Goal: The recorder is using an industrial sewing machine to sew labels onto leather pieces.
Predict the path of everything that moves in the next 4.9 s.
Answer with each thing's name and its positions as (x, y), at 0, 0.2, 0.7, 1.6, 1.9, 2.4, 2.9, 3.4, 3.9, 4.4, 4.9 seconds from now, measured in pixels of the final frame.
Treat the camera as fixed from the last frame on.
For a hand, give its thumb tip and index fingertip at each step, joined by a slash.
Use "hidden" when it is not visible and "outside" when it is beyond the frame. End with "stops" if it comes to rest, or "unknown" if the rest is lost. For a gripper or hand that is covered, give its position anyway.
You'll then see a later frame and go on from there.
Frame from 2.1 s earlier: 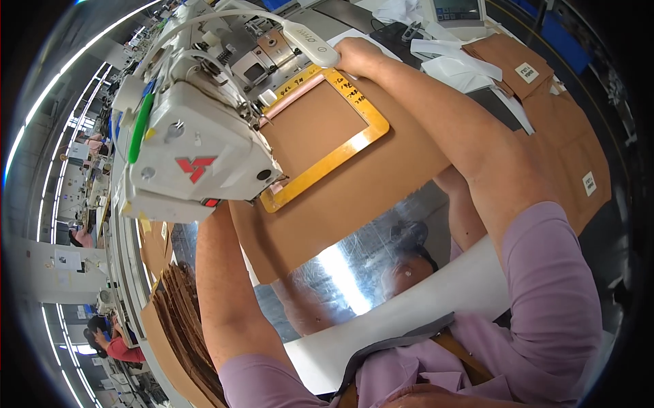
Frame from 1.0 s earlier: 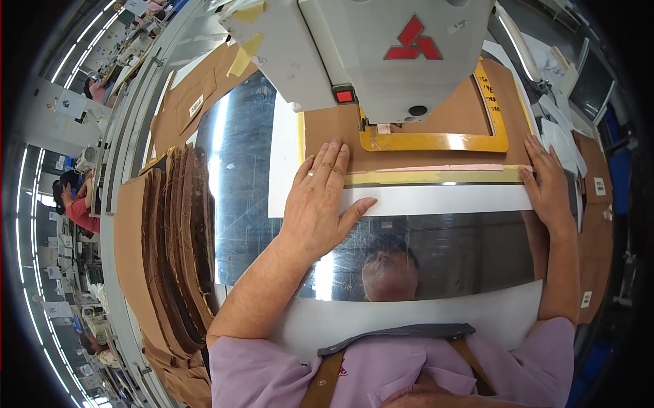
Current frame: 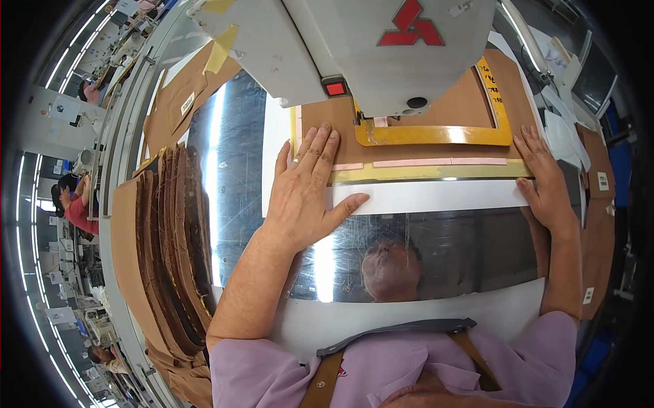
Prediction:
large brown leather panel: (424, 120) (428, 120) (430, 118) (432, 112) (445, 105) (448, 100) (444, 94) (441, 92) (439, 85) (444, 102) (447, 95)
left hand: (368, 198)/(331, 135) (367, 198)/(331, 138) (367, 209)/(343, 148) (358, 186)/(335, 136) (344, 167)/(333, 141) (335, 184)/(331, 146) (351, 187)/(318, 138) (357, 183)/(336, 141) (361, 178)/(337, 138) (341, 175)/(319, 151) (310, 181)/(297, 155)
right hand: (517, 173)/(522, 134) (516, 179)/(521, 138) (509, 198)/(514, 144) (505, 189)/(511, 143) (513, 169)/(521, 128) (505, 177)/(517, 138) (518, 170)/(532, 139) (524, 158)/(533, 130) (528, 149)/(534, 123) (529, 157)/(535, 130) (544, 154)/(550, 142)

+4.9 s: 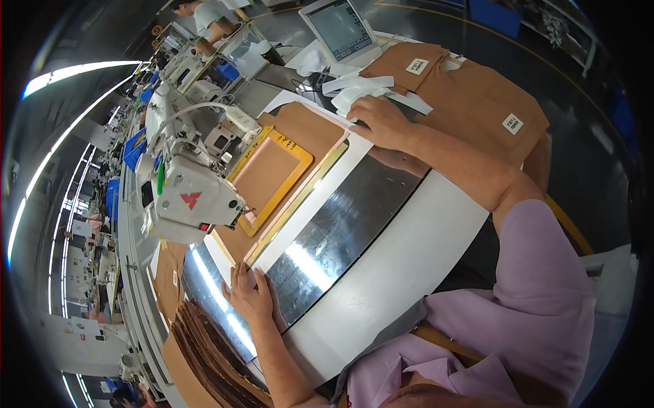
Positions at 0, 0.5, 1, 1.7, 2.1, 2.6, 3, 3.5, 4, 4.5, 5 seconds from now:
small brown leather pocket piece with white label: (407, 64) (400, 66) (403, 66) (365, 139) (342, 237) (307, 199) (270, 186) (269, 188) (269, 183) stops
left hand: (256, 271)/(243, 264) (252, 274)/(238, 266) (254, 274)/(240, 265) (300, 226)/(292, 215) (299, 226)/(298, 223) (255, 228)/(256, 231) (227, 199)/(230, 194) (236, 195)/(231, 196) (231, 194)/(227, 196) (230, 196)/(227, 196) (236, 196)/(232, 193)
right hand: (353, 129)/(351, 117) (404, 89)/(406, 74) (409, 81)/(418, 80) (359, 181)/(356, 174) (317, 216)/(313, 202) (288, 171)/(292, 169) (256, 165)/(258, 162) (256, 162)/(261, 158) (270, 146)/(274, 143) (269, 143)/(272, 141) (270, 165)/(270, 161)

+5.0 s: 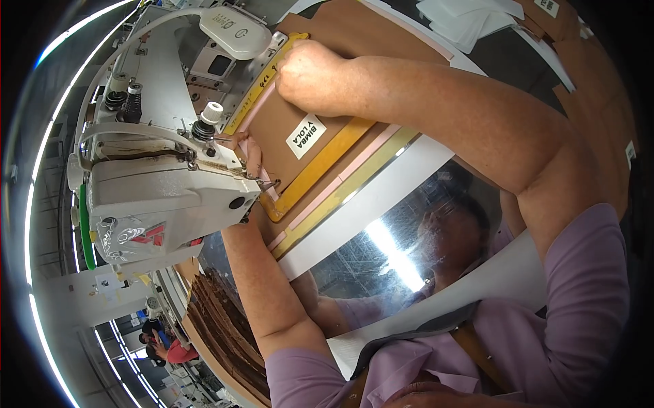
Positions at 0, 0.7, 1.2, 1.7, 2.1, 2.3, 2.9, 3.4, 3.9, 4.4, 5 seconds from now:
small brown leather pocket piece with white label: (296, 124) (292, 163) (297, 164) (294, 157) (306, 147) (306, 143) (310, 133) (314, 130) stops
left hand: (251, 140)/(245, 135) (280, 189)/(257, 165) (294, 210)/(282, 195) (309, 204)/(284, 183) (326, 198)/(289, 179) (331, 195)/(293, 173) (331, 194)/(294, 176) (338, 190)/(298, 169) (339, 190)/(298, 168) (332, 185)/(293, 164) (339, 191)/(300, 169)
right hand: (303, 94)/(304, 87) (269, 159)/(257, 138) (274, 164)/(254, 134) (277, 164)/(254, 132) (281, 161)/(259, 128) (280, 160)/(258, 126) (285, 161)/(264, 123) (293, 155)/(269, 118) (297, 154)/(270, 119) (290, 152)/(265, 116) (289, 154)/(270, 120)

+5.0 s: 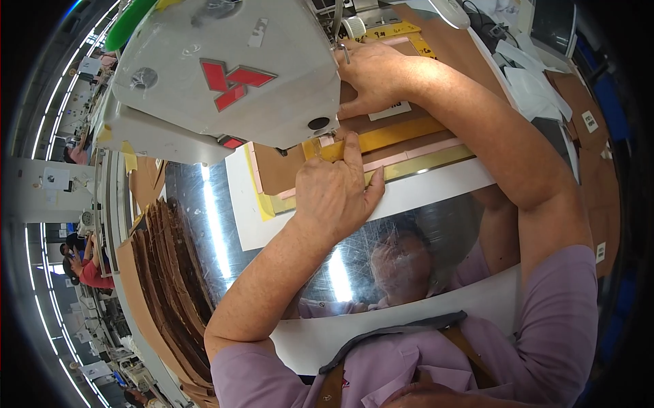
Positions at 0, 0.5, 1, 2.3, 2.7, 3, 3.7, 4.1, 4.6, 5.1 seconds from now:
large brown leather panel: (455, 51) (468, 73) (481, 90) (489, 117) (496, 125) (497, 128) (498, 120) (504, 122) (506, 122) (510, 123)
small brown leather pocket piece with white label: (378, 106) (381, 131) (389, 149) (391, 163) (389, 161) (390, 163) (391, 162) (384, 163) stops
left hand: (375, 172)/(345, 134) (369, 207)/(342, 163) (373, 245)/(350, 193) (385, 213)/(357, 149) (384, 209)/(361, 148) (375, 203)/(353, 146) (368, 207)/(353, 150) (369, 206)/(351, 149) (373, 205)/(350, 151) (374, 203)/(350, 150)
right hand: (338, 116)/(330, 78) (345, 120)/(332, 94) (355, 151)/(341, 123) (407, 188)/(402, 133) (386, 190)/(380, 136) (385, 204)/(370, 150) (410, 195)/(409, 136) (388, 194)/(389, 133) (390, 193)/(392, 137) (386, 198)/(390, 140)

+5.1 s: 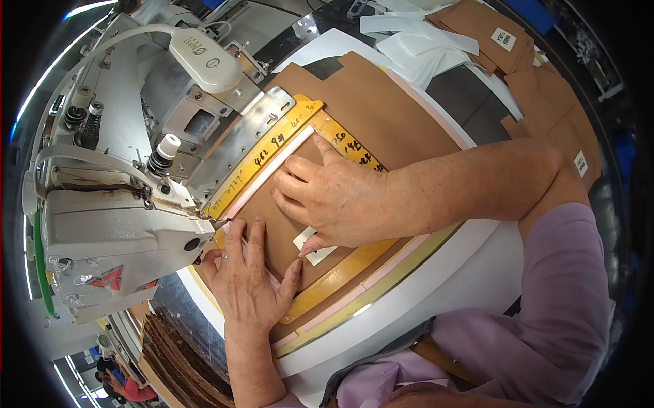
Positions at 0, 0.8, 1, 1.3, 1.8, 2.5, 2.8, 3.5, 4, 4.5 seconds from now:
large brown leather panel: (383, 120) (381, 118) (377, 119) (377, 118) (376, 118) (378, 109) (372, 90) (354, 91) (346, 103) (346, 140)
small brown leather pocket piece with white label: (288, 220) (294, 217) (295, 219) (296, 219) (299, 219) (304, 216) (302, 214) (300, 216) (305, 222) (303, 229)
left hand: (300, 260)/(255, 223) (301, 260)/(259, 217) (300, 261)/(261, 217) (297, 260)/(260, 219) (296, 264)/(261, 220) (287, 266)/(259, 222) (283, 266)/(254, 223) (318, 247)/(266, 195) (341, 217)/(304, 167) (347, 228)/(307, 175)
right hand: (310, 248)/(288, 192) (314, 246)/(287, 192) (312, 245)/(284, 189) (309, 238)/(280, 179) (310, 237)/(280, 179) (331, 222)/(294, 170) (343, 206)/(311, 151) (352, 196)/(329, 158) (351, 197)/(323, 164) (374, 228)/(371, 215)

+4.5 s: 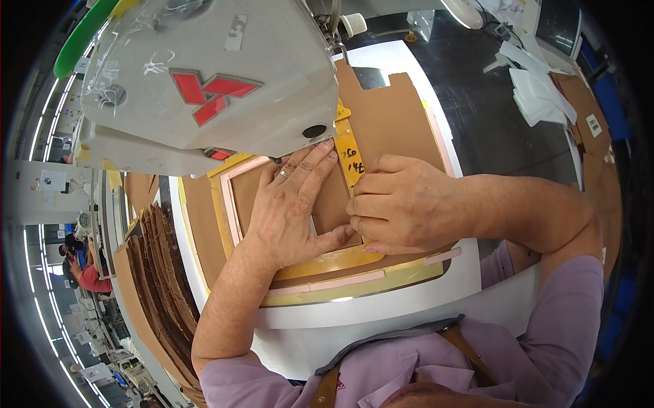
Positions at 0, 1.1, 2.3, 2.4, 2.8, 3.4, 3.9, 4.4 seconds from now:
large brown leather panel: (388, 138) (368, 149) (363, 119) (363, 114) (354, 101) (342, 82) (330, 81) (284, 78)
small brown leather pocket piece with white label: (301, 206) (291, 208) (284, 183) (282, 176) (268, 171) (259, 166) (243, 165) (205, 168)
left hand: (347, 225)/(332, 154) (318, 225)/(319, 171) (327, 221)/(325, 170) (327, 219)/(323, 167) (321, 214)/(317, 171) (307, 194)/(290, 155) (319, 205)/(276, 165) (297, 218)/(239, 165)
right hand: (371, 240)/(375, 225) (352, 257)/(348, 243) (353, 236)/(349, 210) (355, 234)/(347, 203) (345, 212)/(337, 171) (338, 179)/(324, 132) (332, 191)/(318, 137) (289, 183)/(286, 138)

